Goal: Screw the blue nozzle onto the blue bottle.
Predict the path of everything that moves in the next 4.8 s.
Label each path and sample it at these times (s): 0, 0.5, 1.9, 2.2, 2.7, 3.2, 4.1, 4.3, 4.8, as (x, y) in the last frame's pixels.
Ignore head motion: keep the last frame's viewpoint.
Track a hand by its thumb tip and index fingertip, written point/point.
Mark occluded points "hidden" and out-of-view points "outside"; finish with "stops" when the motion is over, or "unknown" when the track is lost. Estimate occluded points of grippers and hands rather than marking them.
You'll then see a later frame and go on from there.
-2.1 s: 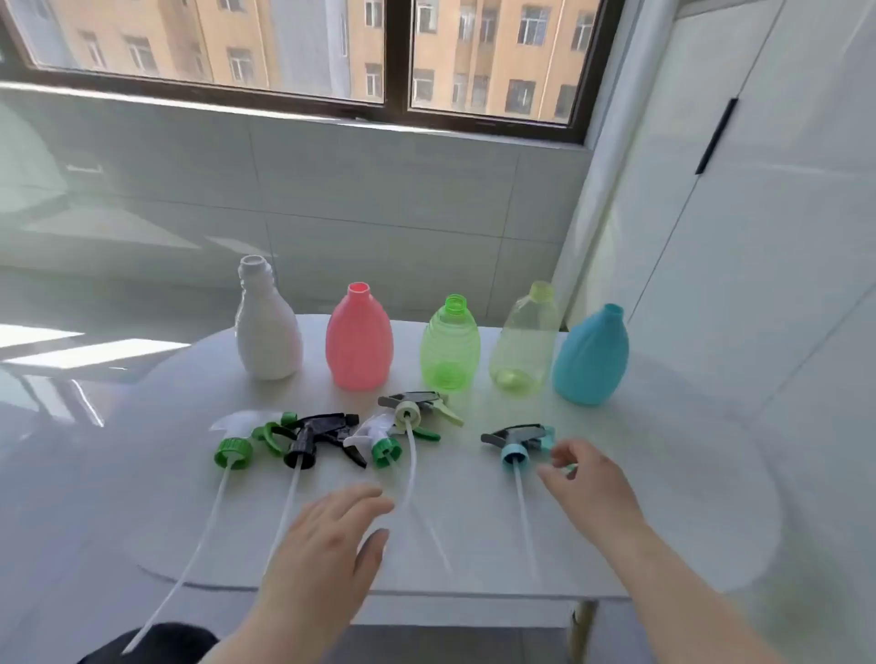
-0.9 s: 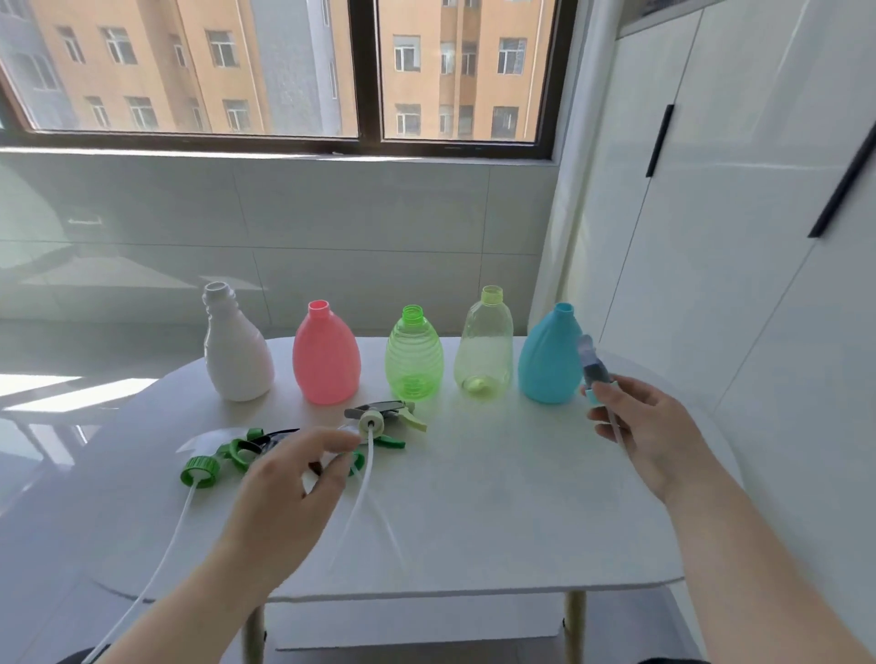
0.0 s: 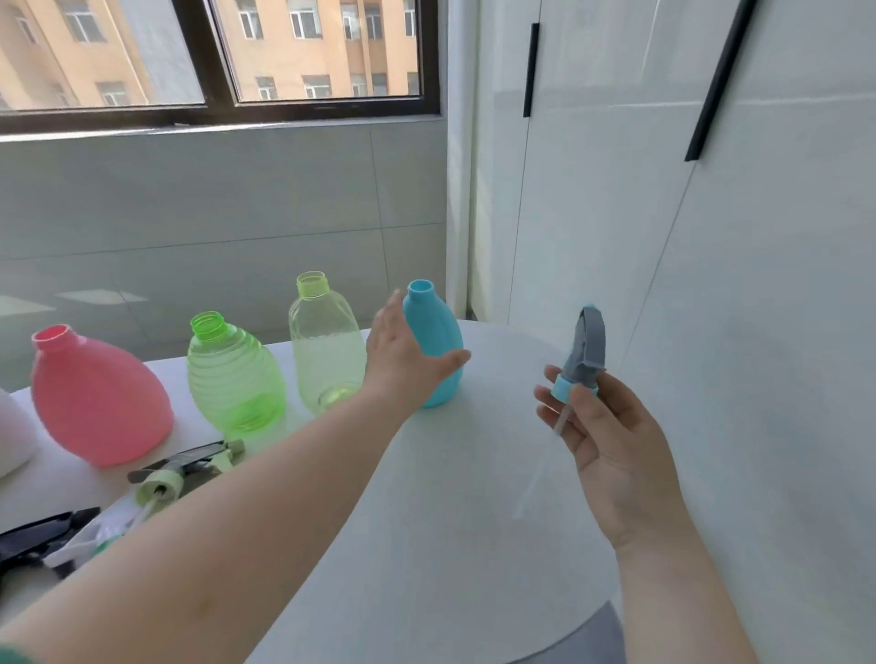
blue and gray spray nozzle: (584, 353) (573, 354) (308, 358) (300, 372) (294, 376) (321, 379) (257, 394) (258, 386) (281, 377)
blue plastic bottle: (434, 342) (440, 346) (332, 501) stops
left hand: (464, 346)/(394, 285) (466, 351)/(404, 292) (328, 546)/(299, 426) (326, 550)/(289, 439) (327, 545)/(291, 438) (323, 546)/(287, 449) (314, 555)/(298, 447) (313, 557)/(294, 444) (315, 550)/(293, 446)
right hand: (568, 384)/(566, 366) (567, 386)/(554, 369) (298, 411)/(283, 378) (287, 441)/(266, 405) (254, 444)/(284, 406) (258, 444)/(295, 399) (260, 439)/(285, 415) (259, 442)/(260, 415) (267, 436)/(255, 402)

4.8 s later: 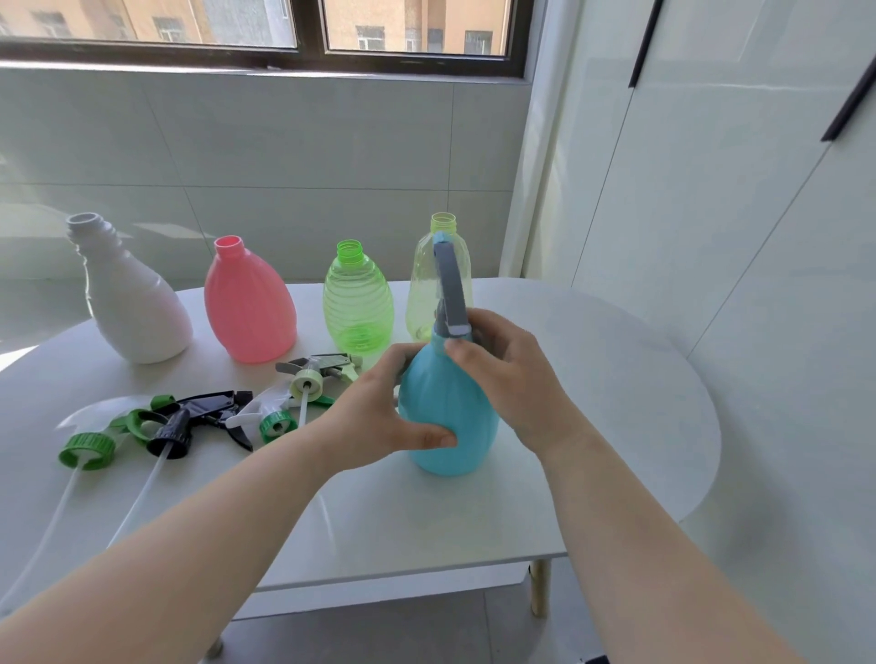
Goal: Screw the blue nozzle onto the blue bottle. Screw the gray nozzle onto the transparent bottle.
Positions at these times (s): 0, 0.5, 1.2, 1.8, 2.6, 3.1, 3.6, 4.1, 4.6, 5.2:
blue and gray spray nozzle: (450, 293) (461, 292) (454, 300) (557, 302) (568, 311) (559, 295) (568, 230) (552, 221) stops
blue plastic bottle: (449, 409) (444, 407) (444, 410) (469, 405) (466, 385) (476, 386) (540, 321) (528, 312) (530, 305) (530, 305)
left hand: (453, 437)/(440, 354) (454, 437)/(443, 353) (442, 436)/(438, 352) (475, 476)/(459, 370) (469, 450)/(451, 349) (492, 441)/(434, 352) (469, 446)/(453, 401) (470, 444)/(455, 400) (468, 445)/(452, 405) (242, 458)/(270, 441)
right hand: (435, 339)/(429, 310) (435, 345)/(429, 320) (433, 348)/(436, 325) (469, 321)/(478, 326) (473, 312)/(489, 330) (486, 317)/(512, 309) (533, 277)/(531, 265) (503, 275)/(532, 253) (532, 261)/(571, 240) (344, 346)/(350, 352)

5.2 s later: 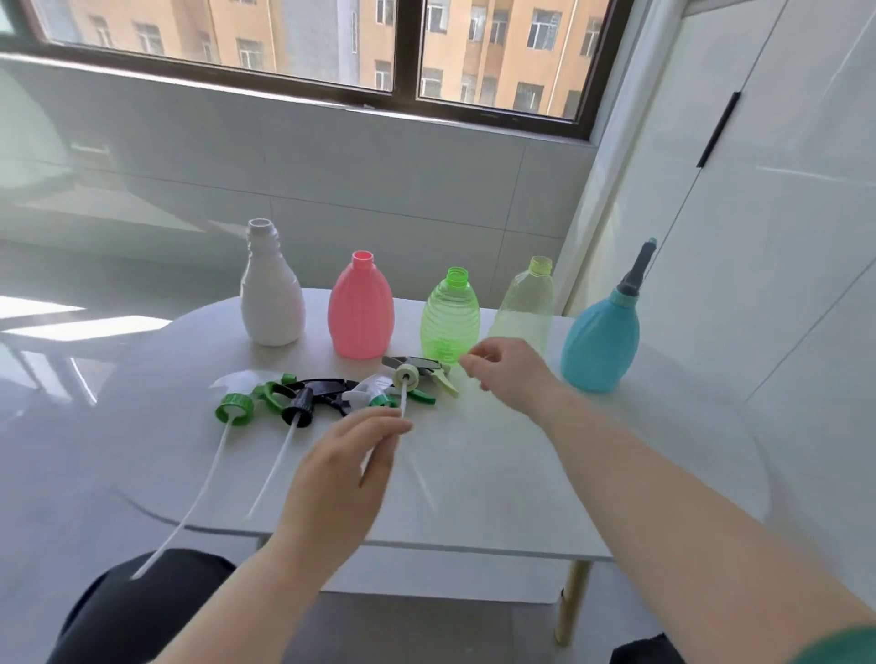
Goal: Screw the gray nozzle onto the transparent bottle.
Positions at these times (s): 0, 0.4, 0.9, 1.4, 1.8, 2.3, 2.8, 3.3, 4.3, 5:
gray spray nozzle with pale green trigger: (413, 368) (400, 368) (419, 381) (440, 348) (618, 349) (694, 362) (702, 364) (729, 358) (855, 170) (581, 269)
transparent pale green bottle: (524, 312) (524, 312) (524, 312) (524, 312) (524, 312) (524, 312) (529, 313) (506, 369) (462, 435) (503, 426)
left hand: (396, 430)/(416, 421) (365, 454)/(371, 420) (375, 461)/(380, 426) (379, 463)/(383, 427) (438, 399)/(457, 386) (567, 313)/(527, 260) (554, 319)/(500, 267) (533, 380)/(523, 307) (500, 459)/(496, 360) (540, 444)/(512, 354)
right hand: (459, 356)/(458, 362) (390, 366)/(393, 371) (398, 399)/(429, 382) (438, 371)/(438, 368) (613, 363)/(612, 366) (676, 375)/(680, 370) (688, 376)/(688, 371) (711, 372)/(712, 360) (824, 197)/(823, 185) (567, 319)/(566, 301)

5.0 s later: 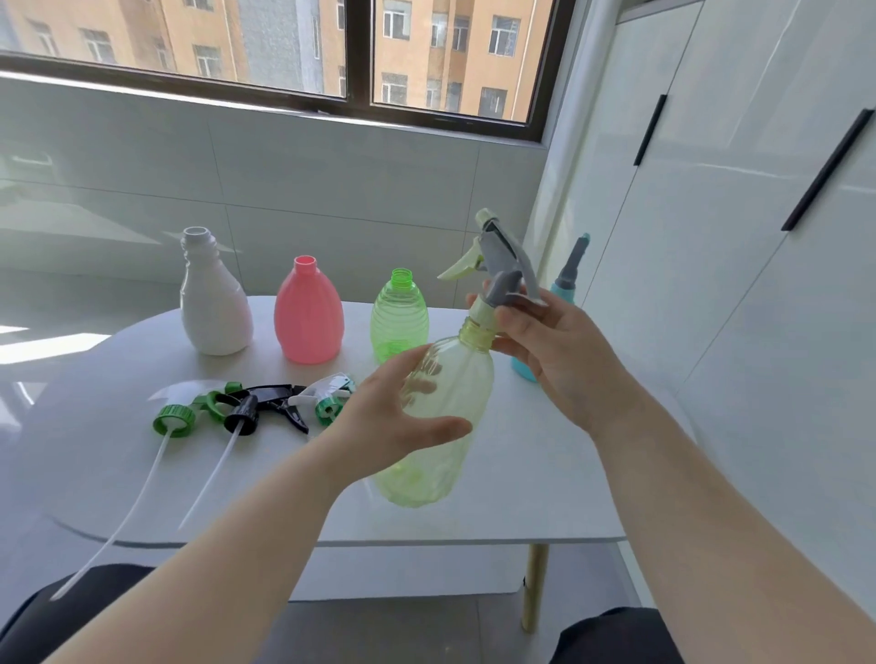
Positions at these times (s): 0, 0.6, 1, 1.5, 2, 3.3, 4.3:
gray spray nozzle with pale green trigger: (500, 263) (486, 287) (470, 297) (467, 294) (464, 293) (485, 295) (496, 297)
transparent pale green bottle: (438, 418) (456, 410) (454, 406) (450, 409) (453, 408) (461, 406) (473, 408)
left hand: (471, 432)/(446, 348) (479, 426)/(444, 351) (479, 429)/(448, 346) (467, 426)/(450, 352) (469, 428)/(445, 352) (470, 417)/(460, 341) (497, 426)/(464, 348)
right hand: (487, 311)/(481, 293) (471, 332)/(470, 311) (444, 342)/(464, 318) (448, 339)/(447, 317) (446, 337)/(451, 319) (451, 338)/(468, 316) (480, 338)/(480, 318)

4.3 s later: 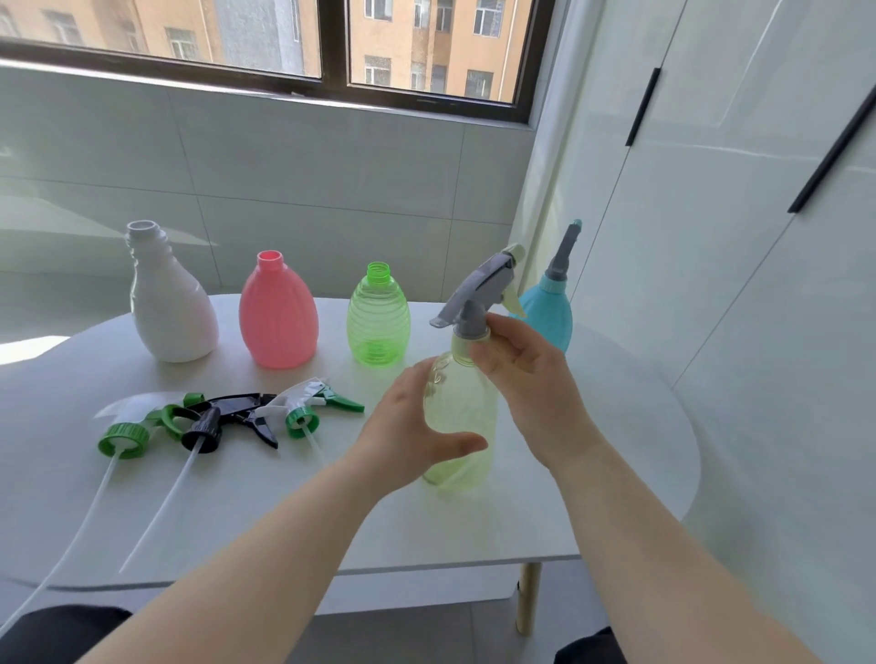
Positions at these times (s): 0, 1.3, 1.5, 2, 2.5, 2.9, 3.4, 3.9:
gray spray nozzle with pale green trigger: (479, 294) (481, 296) (502, 294) (483, 300) (494, 299) (495, 300) (504, 301) (503, 300)
left hand: (484, 436)/(447, 349) (481, 444)/(463, 364) (495, 447)/(451, 361) (474, 448)/(462, 368) (495, 436)/(454, 356) (490, 442)/(455, 357) (495, 443)/(450, 368) (487, 453)/(459, 362)
right hand: (462, 341)/(461, 319) (461, 346)/(457, 317) (466, 344)/(461, 317) (458, 358)/(460, 332) (458, 349)/(475, 332) stops

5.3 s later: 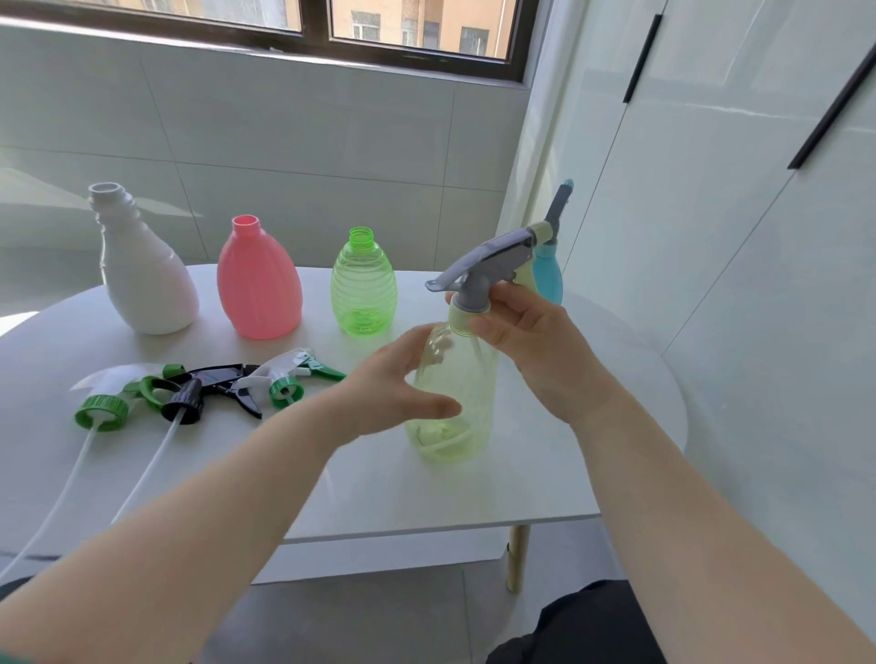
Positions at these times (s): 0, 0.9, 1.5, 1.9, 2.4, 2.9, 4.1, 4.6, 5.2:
gray spray nozzle with pale green trigger: (487, 266) (486, 261) (481, 266) (482, 263) (476, 260) (463, 264) (478, 194) (462, 188) (441, 185)
transparent pale green bottle: (453, 387) (453, 386) (457, 384) (457, 384) (457, 381) (452, 385) (446, 299) (441, 285) (426, 262)
left hand: (462, 407)/(459, 327) (472, 410)/(457, 328) (478, 408)/(448, 327) (481, 405)/(445, 326) (486, 402)/(437, 323) (473, 427)/(447, 350) (294, 430)/(298, 386) (297, 472)/(293, 428) (290, 453)/(279, 403)
right hand: (463, 319)/(456, 295) (456, 317)/(455, 292) (442, 313)/(473, 295) (452, 311)/(454, 293) (447, 305)/(456, 288) (415, 329)/(436, 342) (448, 234)/(465, 222) (433, 227)/(457, 208) (356, 305)/(373, 288)

